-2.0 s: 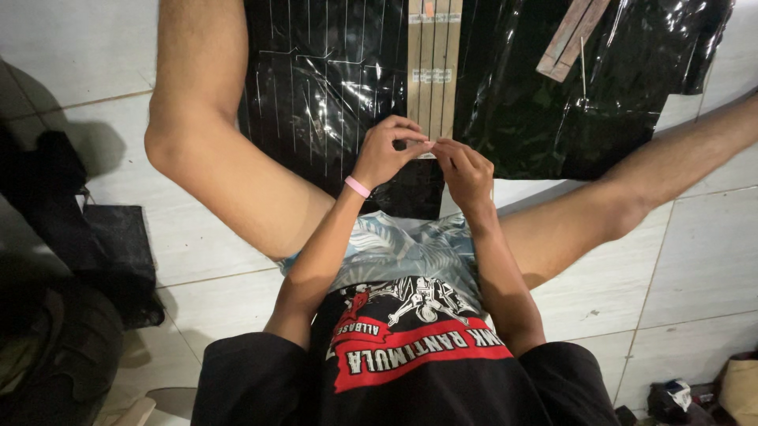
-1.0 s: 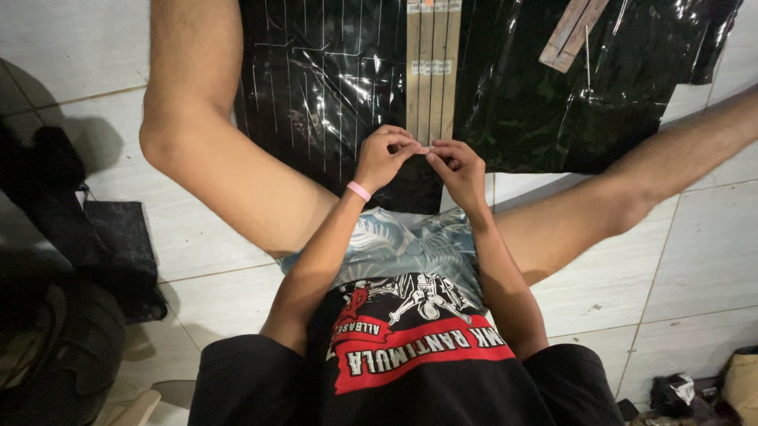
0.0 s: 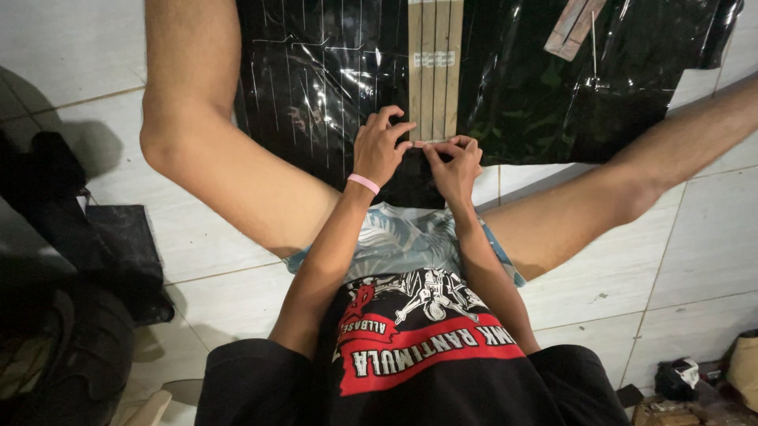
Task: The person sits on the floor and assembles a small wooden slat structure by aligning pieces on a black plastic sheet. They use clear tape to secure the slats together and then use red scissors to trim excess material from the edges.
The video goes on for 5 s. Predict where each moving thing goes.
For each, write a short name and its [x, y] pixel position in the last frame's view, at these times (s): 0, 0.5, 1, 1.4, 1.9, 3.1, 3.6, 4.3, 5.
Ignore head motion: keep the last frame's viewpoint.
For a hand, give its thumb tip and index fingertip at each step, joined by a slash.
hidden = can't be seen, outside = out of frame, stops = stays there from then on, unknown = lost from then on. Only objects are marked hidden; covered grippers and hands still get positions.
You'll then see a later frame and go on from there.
left hand: [409, 147]/[413, 126] [413, 141]/[412, 126] [415, 141]/[413, 125] [414, 143]/[412, 126] [415, 144]/[411, 126] [420, 150]/[427, 140] [418, 145]/[428, 132] [423, 138]/[418, 132] [424, 132]/[417, 108]
right hand: [425, 147]/[433, 147] [425, 148]/[433, 148] [423, 149]/[431, 147] [423, 150]/[431, 148] [423, 150]/[430, 147] [445, 156]/[438, 141] [445, 146]/[439, 134] [439, 141]/[433, 137] outside

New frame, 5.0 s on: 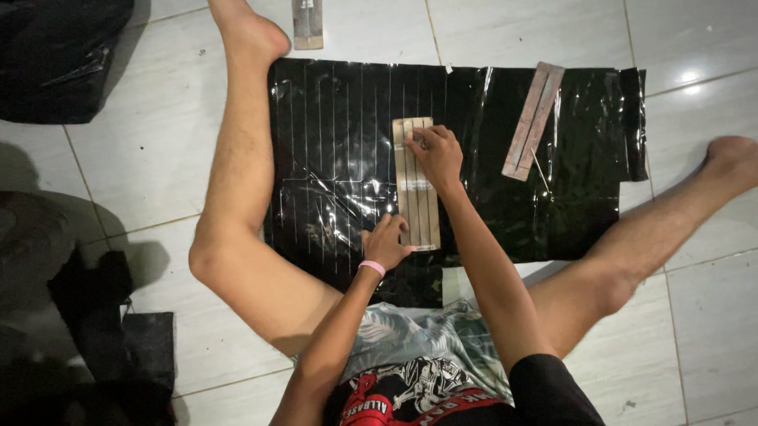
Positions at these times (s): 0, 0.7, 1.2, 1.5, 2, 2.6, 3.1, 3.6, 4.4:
small pink tab: [410, 137] [418, 161] [391, 184] [392, 183] [385, 155] [383, 157] [381, 157] [405, 146] [391, 151]
left hand: [413, 247]/[404, 229] [398, 265]/[404, 224] [383, 190]/[386, 188] [386, 185]/[389, 181] [382, 160]/[380, 154] [377, 157]/[377, 153] [376, 163]/[375, 150] [379, 171]/[376, 153] [378, 171]/[378, 157]
right hand: [407, 140]/[417, 131] [419, 163]/[421, 159] [398, 191]/[400, 186] [393, 186]/[394, 178] [395, 162]/[397, 150] [389, 163]/[390, 153] [387, 163]/[388, 154] [408, 153]/[411, 144] [396, 156]/[399, 150]

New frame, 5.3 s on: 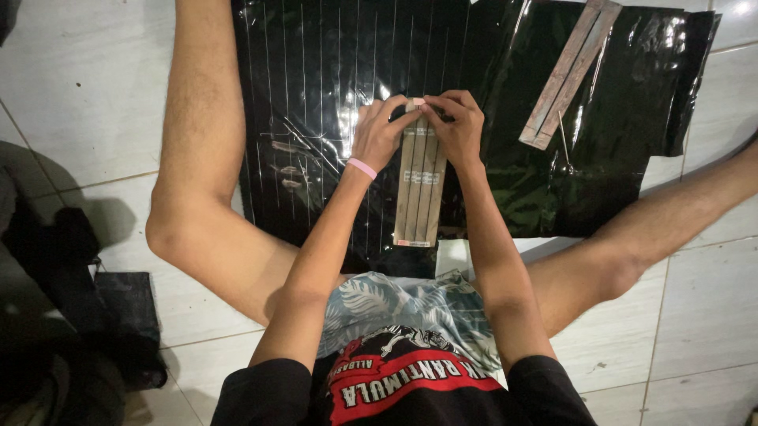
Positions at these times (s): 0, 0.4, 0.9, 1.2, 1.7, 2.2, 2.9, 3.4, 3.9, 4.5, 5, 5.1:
slotted tan wooden slat panel: [420, 176] [420, 176] [420, 176] [420, 176] [420, 176] [420, 176] [420, 176] [420, 176] [424, 199] [453, 209] [640, 37] outside
small pink tab: [403, 243] [403, 243] [403, 243] [403, 243] [403, 243] [403, 243] [403, 243] [403, 243] [417, 269] [438, 275] [546, 149] [579, 110]
small pink tab: [418, 102] [418, 103] [419, 101] [419, 100] [419, 101] [418, 97] [421, 90] [413, 106] [405, 121] hidden hidden hidden
left hand: [398, 123]/[421, 109] [398, 122]/[419, 111] [399, 122]/[418, 111] [401, 123]/[417, 112] [398, 122]/[418, 109] [396, 121]/[418, 106] [395, 122]/[413, 91] [408, 113]/[408, 87] [401, 124]/[395, 116] [441, 119]/[440, 114] outside outside
right hand: [424, 106]/[428, 98] [424, 106]/[427, 96] [427, 106]/[428, 96] [427, 104]/[429, 95] [427, 102]/[433, 83] [436, 108]/[421, 98] [446, 117]/[426, 94] [461, 150]/[470, 132] [414, 203]/[454, 165] [496, 192]/[518, 169] [662, 331]/[674, 330] [612, 283]/[625, 280]

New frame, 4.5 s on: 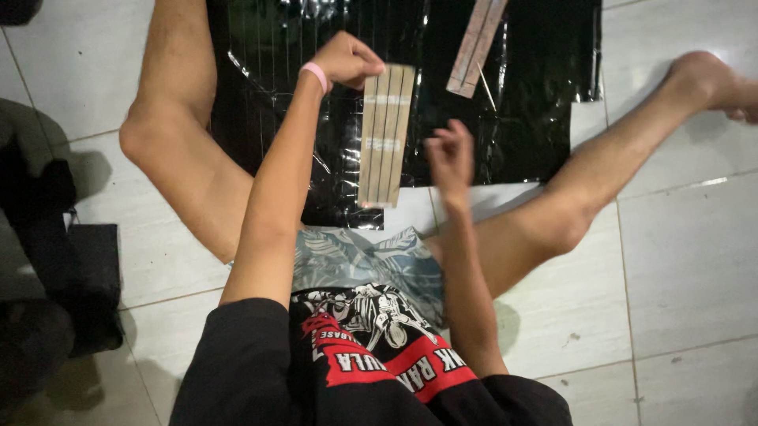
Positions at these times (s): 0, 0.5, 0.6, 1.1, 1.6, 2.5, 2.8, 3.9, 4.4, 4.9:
slotted tan wooden slat panel: [385, 140] outside outside outside outside outside outside outside outside outside
red-handled scissors: hidden hidden hidden hidden hidden outside outside hidden hidden [531, 52]
small pink tab: [368, 205] [464, 87] [492, 52] outside outside outside outside hidden outside hidden
left hand: [381, 66]/[382, 64] outside outside outside outside outside outside outside [374, 33]/[377, 5] [429, 26]/outside
right hand: [436, 143]/[457, 123] [597, 290]/[610, 290] [554, 249]/[566, 247] [486, 179]/[499, 179] [504, 136]/[520, 139] outside outside [630, 67]/[652, 69] outside [518, 52]/[505, 70]

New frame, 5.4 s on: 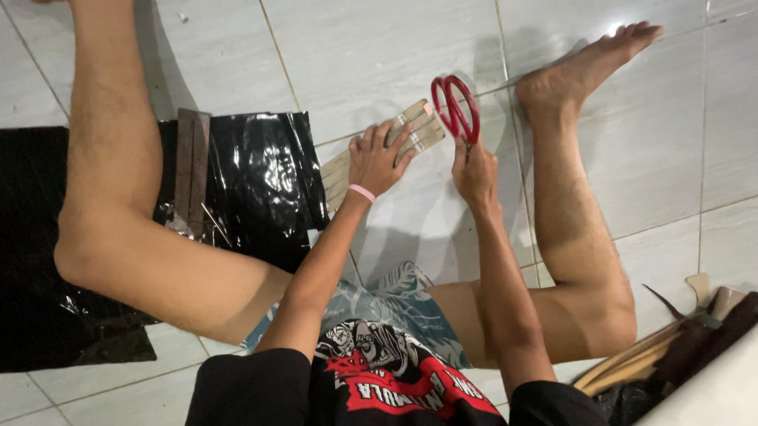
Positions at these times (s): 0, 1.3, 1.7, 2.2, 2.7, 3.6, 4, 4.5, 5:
slotted tan wooden slat panel: [377, 156] [376, 157] [374, 158] [375, 156] [373, 155] [373, 155] [374, 155] [377, 154] [425, 145]
red-handled scissors: [465, 135] [462, 135] [462, 136] [458, 135] [461, 133] [453, 135] [454, 135] [481, 126] [481, 114]
small pink tab: [428, 109] [430, 108] [428, 110] [428, 109] [428, 108] hidden hidden [428, 108] [428, 63]
left hand: [412, 156]/[409, 126] [415, 153]/[411, 123] [420, 148]/[411, 116] [423, 143]/[416, 113] [423, 143]/[422, 116] [423, 144]/[420, 118] [422, 142]/[419, 113] [400, 151]/[382, 127] [416, 124]/[415, 110]
right hand: [459, 140]/[464, 136] [456, 136]/[462, 130] [457, 134]/[461, 129] [452, 136]/[456, 130] [454, 133]/[458, 127] [449, 136]/[454, 123] [448, 137]/[452, 136] [477, 129]/[470, 142] [462, 128]/[463, 132]

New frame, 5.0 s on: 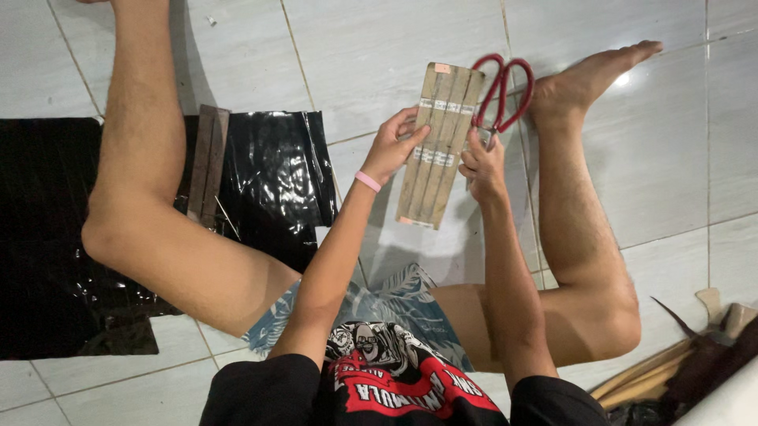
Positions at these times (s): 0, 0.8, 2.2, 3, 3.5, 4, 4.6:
slotted tan wooden slat panel: [438, 148] [425, 150] [360, 115] stops
red-handled scissors: [493, 121] [475, 124] [458, 162] [448, 158] [449, 153] stops
small pink tab: [405, 220] [394, 207] [433, 125] stops
small pink tab: [443, 69] [429, 86] [290, 130] stops
left hand: [428, 128]/[427, 114] [431, 89]/[426, 86] [423, 137]/[424, 121] stops
right hand: [473, 134]/[474, 138] [444, 140]/[460, 137] [450, 163]/[451, 166] [443, 158]/[446, 157] stops

